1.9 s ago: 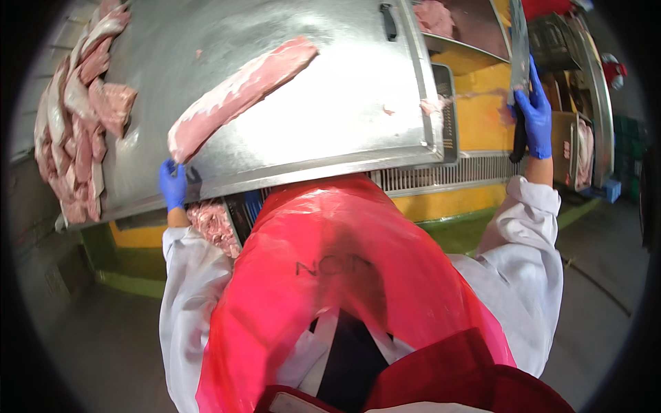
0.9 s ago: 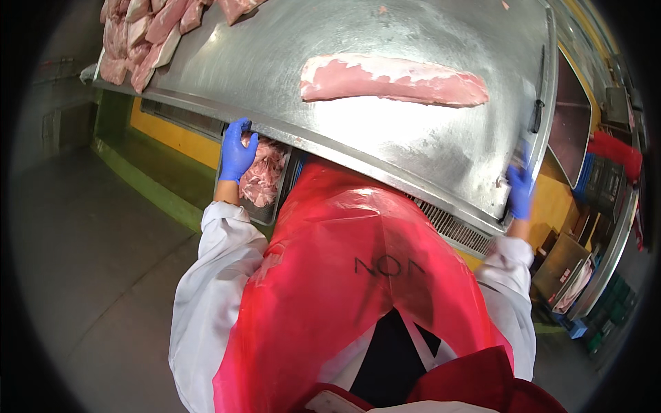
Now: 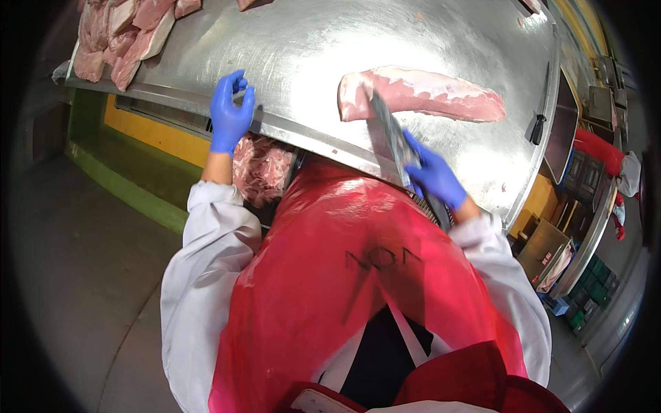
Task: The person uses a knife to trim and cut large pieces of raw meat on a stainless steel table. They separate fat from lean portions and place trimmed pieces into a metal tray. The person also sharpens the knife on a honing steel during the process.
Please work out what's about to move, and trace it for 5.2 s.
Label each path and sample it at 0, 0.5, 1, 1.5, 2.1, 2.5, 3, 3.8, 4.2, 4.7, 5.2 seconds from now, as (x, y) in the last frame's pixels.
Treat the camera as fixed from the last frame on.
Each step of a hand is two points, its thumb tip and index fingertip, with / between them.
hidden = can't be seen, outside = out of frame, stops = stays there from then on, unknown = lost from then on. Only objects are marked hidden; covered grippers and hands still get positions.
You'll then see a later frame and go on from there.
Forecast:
large black-handled knife: (403, 155) (402, 92) (371, 108) (400, 129) (341, 130) (485, 116) (494, 162) (503, 109) (494, 105) (495, 104) (487, 106)
long pork loin: (421, 94) (434, 96) (431, 97) (431, 97) (431, 97) (431, 97) (434, 98) (436, 92) (423, 89) (413, 86) (407, 86)
short flap of fat: hidden hidden hidden (342, 85) (338, 106) hidden hidden hidden hidden hidden hidden
left hand: (252, 87)/(244, 72) (363, 80)/(357, 72) (344, 73)/(341, 73) (339, 74)/(338, 74) (308, 112)/(303, 105) (234, 178)/(228, 164) (480, 89)/(482, 75) (478, 87)/(473, 78) (475, 79)/(470, 74) (478, 83)/(473, 76) (482, 82)/(479, 80)
right hand: (409, 165)/(407, 131) (403, 99)/(414, 72) (378, 116)/(376, 84) (399, 130)/(382, 99) (367, 136)/(343, 122) (482, 123)/(492, 103) (490, 163)/(507, 153) (498, 116)/(513, 105) (490, 112)/(506, 99) (490, 109)/(506, 98) (486, 115)/(494, 96)

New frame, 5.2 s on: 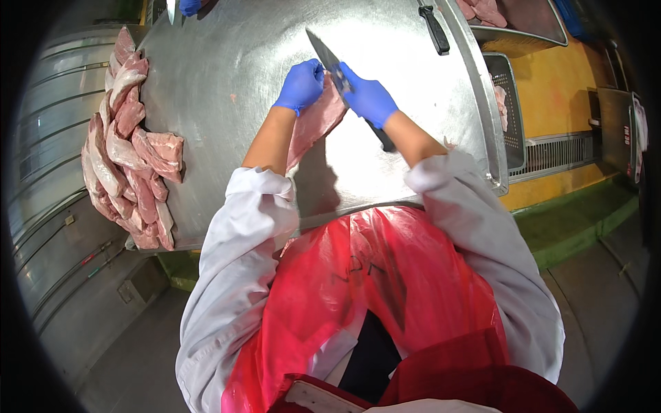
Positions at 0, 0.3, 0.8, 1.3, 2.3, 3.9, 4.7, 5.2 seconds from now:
large black-handled knife: (346, 88) (346, 100) (333, 115) (332, 158) (307, 114) (319, 151) (287, 159) (283, 192)
long strip of fat and membrane: hidden (323, 77) (311, 79) (278, 91) (287, 118) (276, 133) (272, 136) (255, 140)
left hand: (319, 73)/(319, 74) (321, 70)/(319, 70) (303, 60)/(304, 61) (258, 58)/(262, 57) (276, 117)/(275, 118) (270, 132)/(277, 123) (263, 128)/(268, 121) (243, 128)/(247, 120)
right hand: (351, 97)/(346, 67) (348, 104)/(339, 75) (337, 121)/(324, 93) (334, 158)/(322, 126) (307, 120)/(308, 91) (319, 160)/(326, 126) (290, 164)/(288, 133) (282, 192)/(280, 160)

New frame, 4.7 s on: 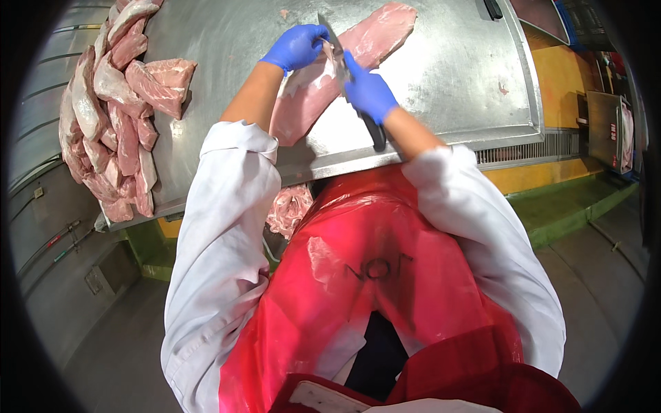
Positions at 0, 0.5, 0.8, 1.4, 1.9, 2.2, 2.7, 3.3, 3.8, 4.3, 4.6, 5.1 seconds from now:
large black-handled knife: (346, 78) (335, 117) (328, 103) (337, 104) (328, 110) (363, 169) (326, 92) (319, 147) (294, 122) (382, 106) (486, 95) (489, 125)
long strip of fat and membrane: (329, 54) (310, 52) (297, 52) (262, 64) (261, 71) (249, 83) (247, 96) (239, 102) (271, 86) (223, 94) (412, 8) (433, 86)
left hand: (322, 43)/(328, 37) (302, 34)/(306, 28) (288, 37)/(293, 32) (242, 48)/(245, 40) (238, 56)/(243, 48) (223, 82)/(217, 72) (296, 87)/(290, 90) (280, 78)/(282, 83) (251, 74)/(254, 78) (167, 35)/(167, 34) outside (427, 97)/(423, 79)
right hand: (351, 83)/(351, 52) (335, 114)/(336, 79) (333, 117)/(330, 81) (335, 100)/(335, 70) (328, 117)/(331, 83) (372, 176)/(362, 139) (327, 98)/(329, 67) (318, 144)/(314, 112) (296, 131)/(294, 100) (384, 115)/(384, 79) (483, 104)/(492, 80) (499, 141)/(493, 108)

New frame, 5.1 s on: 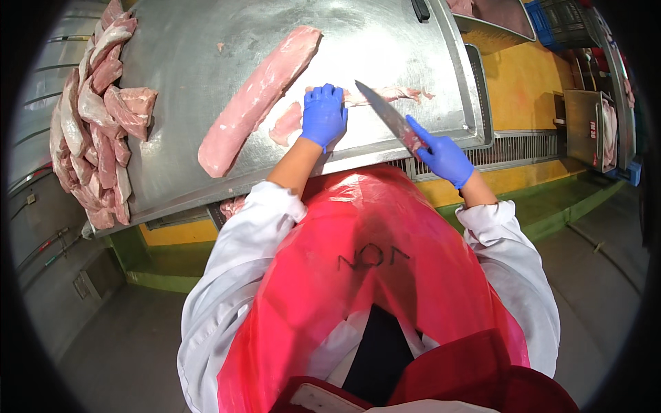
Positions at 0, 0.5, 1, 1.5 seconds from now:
large black-handled knife: (408, 134) (384, 94) (372, 81) (421, 102)
long strip of fat and membrane: (351, 100) (355, 101) (368, 105) (396, 11)
left hand: (345, 111)/(341, 94) (357, 103)/(345, 97) (373, 104)/(365, 102) outside
right hand: (421, 149)/(412, 115) (392, 99)/(379, 77) (388, 98)/(376, 69) (431, 123)/(429, 93)

